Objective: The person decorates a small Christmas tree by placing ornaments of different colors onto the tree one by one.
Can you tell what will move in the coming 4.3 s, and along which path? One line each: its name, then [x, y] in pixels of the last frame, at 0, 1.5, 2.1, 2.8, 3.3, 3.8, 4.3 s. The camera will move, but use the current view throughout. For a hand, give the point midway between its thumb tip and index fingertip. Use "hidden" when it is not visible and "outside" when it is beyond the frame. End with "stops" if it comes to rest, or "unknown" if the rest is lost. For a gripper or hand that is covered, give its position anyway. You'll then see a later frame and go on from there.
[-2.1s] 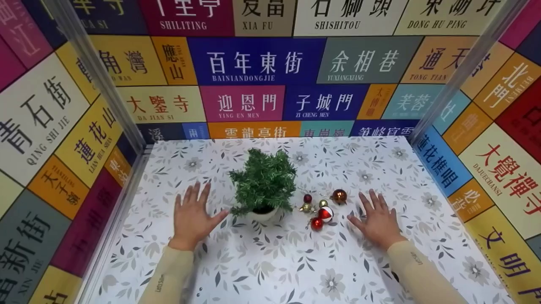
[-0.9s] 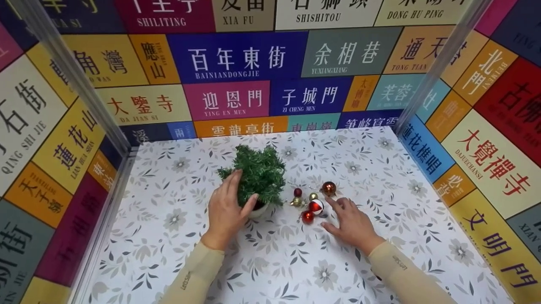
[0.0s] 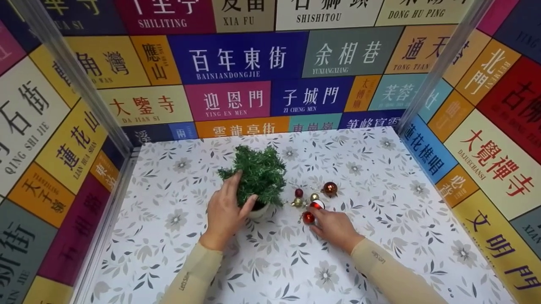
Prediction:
shiny red bauble: [309, 217] [307, 216] [297, 215] [283, 215] [292, 223] [291, 220] [283, 216]
right hand: [314, 213] [312, 211] [303, 210] [289, 211] [298, 219] [296, 216] [289, 212]

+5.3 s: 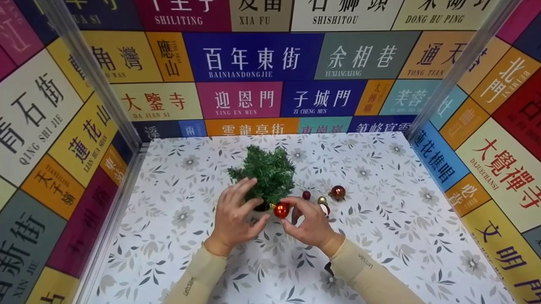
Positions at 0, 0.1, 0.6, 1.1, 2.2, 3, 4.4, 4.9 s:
shiny red bauble: [281, 210] [281, 210] [277, 213] [251, 211] [259, 210] stops
left hand: [269, 203] [271, 204] [265, 201] [262, 198] [258, 195] stops
right hand: [287, 206] [287, 206] [283, 210] [277, 213] [271, 197] [271, 191] stops

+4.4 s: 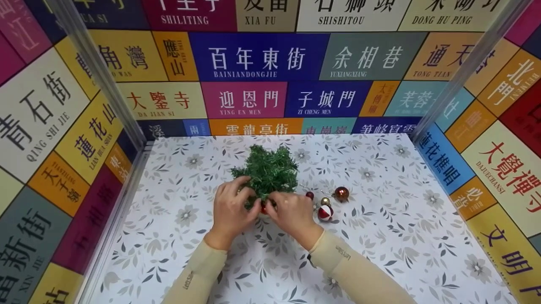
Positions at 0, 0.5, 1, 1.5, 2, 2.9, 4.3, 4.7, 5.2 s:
left hand: [260, 192] [259, 192] [259, 192] [261, 189] [260, 190] [264, 181] stops
right hand: [275, 194] [274, 191] [276, 187] [275, 191] [275, 192] [291, 199] [328, 207] stops

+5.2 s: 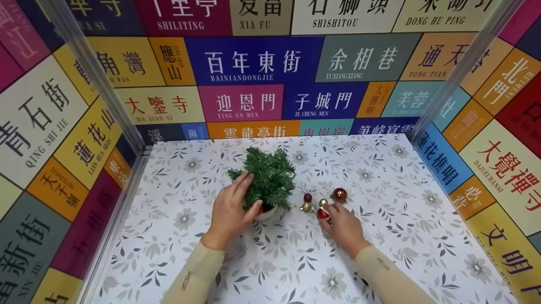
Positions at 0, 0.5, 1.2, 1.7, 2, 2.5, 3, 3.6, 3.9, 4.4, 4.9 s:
red and white bauble: [324, 214] [324, 213] [324, 213] [324, 213] [324, 213] [324, 213] [324, 214] [324, 214] [326, 211] [325, 208] [311, 210]

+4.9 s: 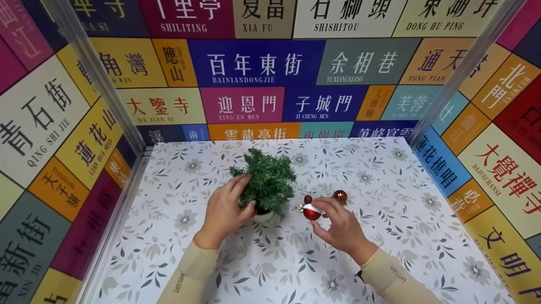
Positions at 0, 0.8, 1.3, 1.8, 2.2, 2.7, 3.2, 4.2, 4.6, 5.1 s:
red and white bauble: [312, 211] [290, 216] [286, 217] [286, 217] [283, 222] [271, 223] [272, 226] [274, 227] [277, 229] [280, 229]
left hand: [258, 183] [275, 202] [280, 212] [276, 207] [273, 204] [280, 205] stops
right hand: [317, 209] [298, 212] [294, 214] [293, 215] [289, 218] [289, 215] stops

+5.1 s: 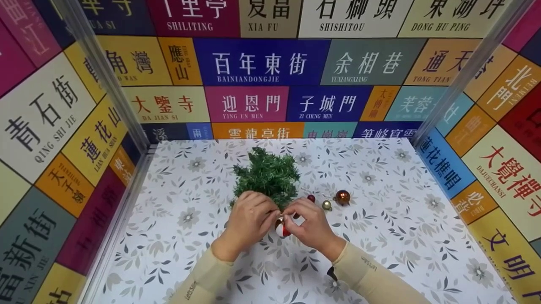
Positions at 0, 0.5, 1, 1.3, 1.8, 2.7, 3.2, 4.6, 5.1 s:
red and white bauble: [283, 228] [283, 226] [285, 228] [282, 228] [281, 224] [279, 218] [279, 217] [274, 219] [276, 221]
left hand: [283, 207] [283, 207] [287, 210] [289, 210] [281, 209] [280, 195] [280, 192] [277, 194] [278, 197]
right hand: [289, 212] [291, 209] [293, 208] [293, 208] [296, 208] [294, 196] [292, 195] [289, 199] [289, 200]

